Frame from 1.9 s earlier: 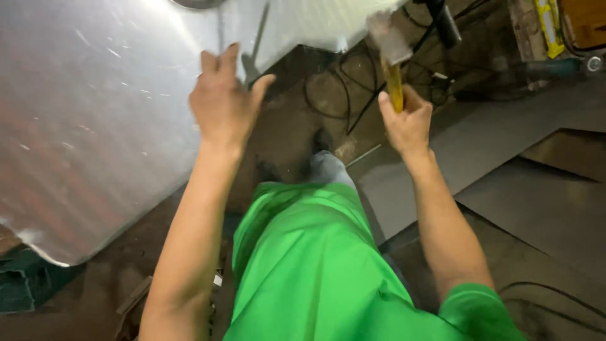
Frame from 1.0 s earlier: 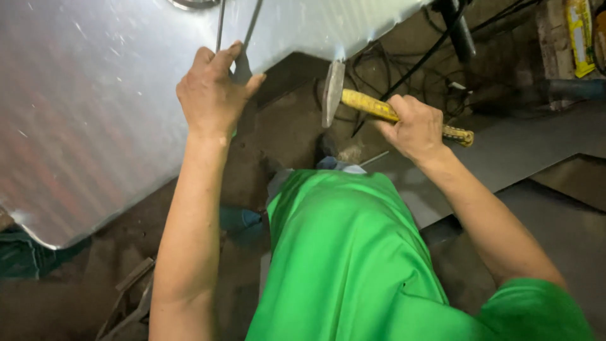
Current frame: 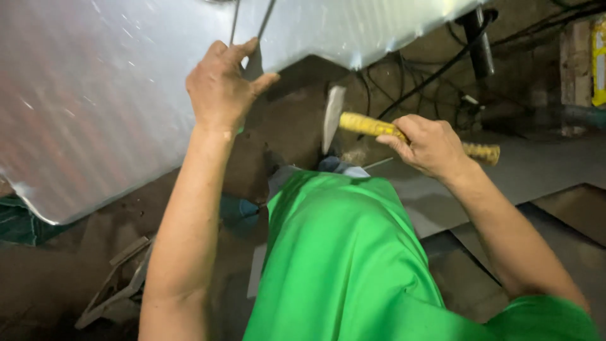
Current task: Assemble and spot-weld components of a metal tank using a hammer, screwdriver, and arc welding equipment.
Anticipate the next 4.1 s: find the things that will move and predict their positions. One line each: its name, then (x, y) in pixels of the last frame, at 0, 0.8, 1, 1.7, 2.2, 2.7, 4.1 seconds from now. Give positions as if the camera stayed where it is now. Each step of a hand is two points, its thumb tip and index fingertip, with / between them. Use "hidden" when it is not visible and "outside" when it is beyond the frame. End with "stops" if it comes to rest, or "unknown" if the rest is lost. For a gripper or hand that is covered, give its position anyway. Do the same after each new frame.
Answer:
yellow-handled hammer: (393, 133) (398, 82) (444, 4) (446, 30) stops
green-handled screwdriver: (230, 49) (226, 55) (227, 50) (172, 94) (244, 116) (304, 135) (312, 137)
left hand: (274, 80)/(254, 44) (270, 79)/(248, 46) (272, 79)/(252, 46) (203, 85)/(191, 85) (251, 148)/(234, 121) (221, 162)/(194, 151) (263, 87)/(249, 63)
right hand: (383, 135)/(400, 126) (404, 91)/(421, 97) (431, 10)/(448, 6) (295, 130)/(291, 114) (252, 137)/(246, 134) (297, 135)/(291, 141) (318, 134)/(296, 101)

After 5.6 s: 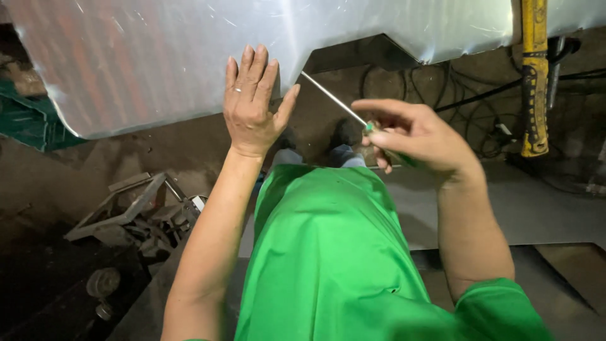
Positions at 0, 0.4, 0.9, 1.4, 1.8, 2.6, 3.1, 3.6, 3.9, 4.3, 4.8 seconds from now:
green-handled screwdriver: (369, 127) (373, 113) (372, 126) (389, 126) (386, 135) (339, 149) (266, 109) (129, 113) (139, 109) (366, 65) outside
left hand: (293, 85)/(274, 59) (295, 96)/(275, 60) (294, 97)/(275, 60) (295, 96)/(275, 63) (280, 104)/(258, 68) (267, 104)/(236, 79) (94, 126)/(74, 125) (165, 144)/(149, 119) (153, 119)/(153, 111) (358, 73)/(345, 75) outside/(501, 8)
right hand: (372, 137)/(355, 110) (360, 131)/(357, 110) (381, 138)/(381, 125) (395, 139)/(395, 129) (402, 142)/(400, 130) (367, 134)/(364, 140) (296, 62)/(293, 99) (148, 114)/(167, 102) (538, 65)/(545, 69) (580, 62)/(578, 74) (570, 1)/outside

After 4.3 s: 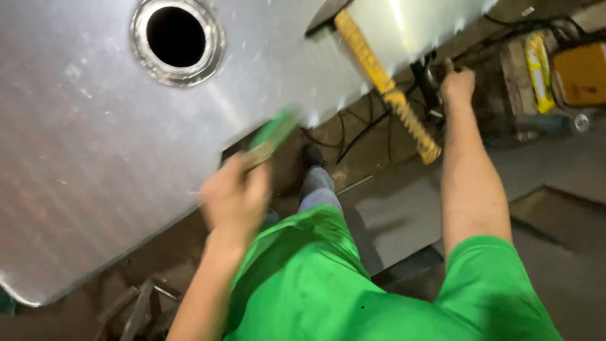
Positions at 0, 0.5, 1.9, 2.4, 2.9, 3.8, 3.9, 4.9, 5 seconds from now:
yellow-handled hammer: (376, 76) (376, 76) (29, 190) (30, 208) stops
green-handled screwdriver: (254, 159) (360, 48) (87, 124) hidden hidden outside stops
black welding electrode holder: (431, 85) hidden (225, 272) outside outside outside outside outside outside
left hand: (259, 158)/(250, 162) (376, 39)/(351, 61) (13, 154)/outside unknown
right hand: (446, 57)/(451, 64) (415, 18)/(403, 19) (273, 249)/(276, 254) (140, 323)/(142, 323) outside outside outside outside outside

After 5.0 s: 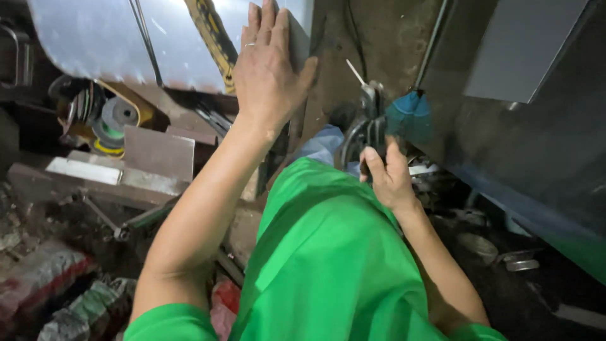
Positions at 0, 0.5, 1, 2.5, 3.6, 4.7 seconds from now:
black welding electrode holder: (373, 128) (359, 114) (361, 105) (348, 92) (346, 94) (338, 115)
left hand: (309, 68)/(282, 16) (315, 102)/(294, 80) (308, 44)/(281, 41) (341, 102)/(327, 99) (337, 100)/(328, 98) (336, 131)/(321, 122)
right hand: (369, 152)/(368, 150) (354, 139)/(358, 129) (355, 134)/(359, 126) (342, 117)/(346, 113) (341, 119)/(347, 112) (342, 142)/(341, 126)

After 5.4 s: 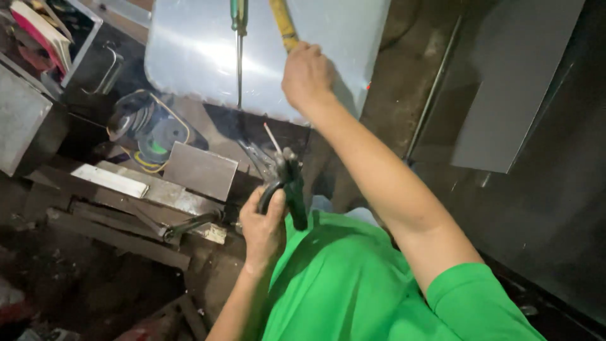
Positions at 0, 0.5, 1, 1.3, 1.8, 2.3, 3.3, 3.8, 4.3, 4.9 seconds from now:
yellow-handled hammer: (292, 43) (417, 144) (394, 149) (394, 146) (409, 73) stops
black welding electrode holder: (291, 188) (299, 106) (309, 94) (311, 91) (321, 139) (372, 155) (378, 155) (376, 155) (375, 154) (364, 156)
left hand: (281, 191)/(281, 200) (285, 100)/(287, 116) (302, 86)/(302, 103) (302, 86)/(304, 101) (313, 140)/(313, 144) (374, 166)/(361, 167) (374, 172)/(358, 152) (373, 174)/(361, 162) (372, 172)/(358, 162) (361, 174)/(356, 165)
right hand: (295, 59)/(309, 46) (397, 154)/(396, 160) (380, 153)/(376, 167) (376, 155)/(374, 171) (394, 72)/(407, 53) (357, 188)/(362, 167) (370, 176)/(371, 175) (368, 176)/(368, 179) (367, 174)/(366, 178) (363, 183)/(362, 179)

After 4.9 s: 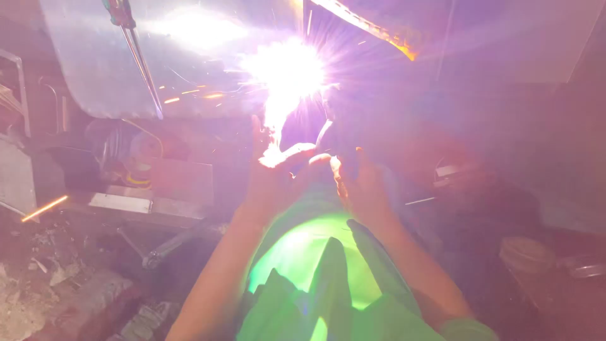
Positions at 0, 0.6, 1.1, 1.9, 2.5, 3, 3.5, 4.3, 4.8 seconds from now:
yellow-handled hammer: (350, 15) (350, 15) (324, 22) (384, 135) (365, 122) (365, 143) (360, 159) (298, 14) (298, 14)
black welding electrode holder: (336, 131) (308, 150) (244, 163) (237, 148) (262, 145) (270, 142) (268, 150) (276, 170) (335, 184)
left hand: (325, 164)/(317, 152) (306, 183)/(310, 176) (230, 181)/(243, 188) (232, 167)/(241, 168) (259, 157)/(257, 137) (268, 155)/(268, 137) (266, 159)/(266, 139) (272, 185)/(275, 170) (314, 205)/(312, 196)
right hand: (339, 166)/(343, 159) (325, 187)/(331, 167) (321, 44)/(337, 31) (349, 150)/(351, 175) (339, 138)/(347, 152) (342, 151)/(350, 163) (339, 157)/(344, 165) unknown

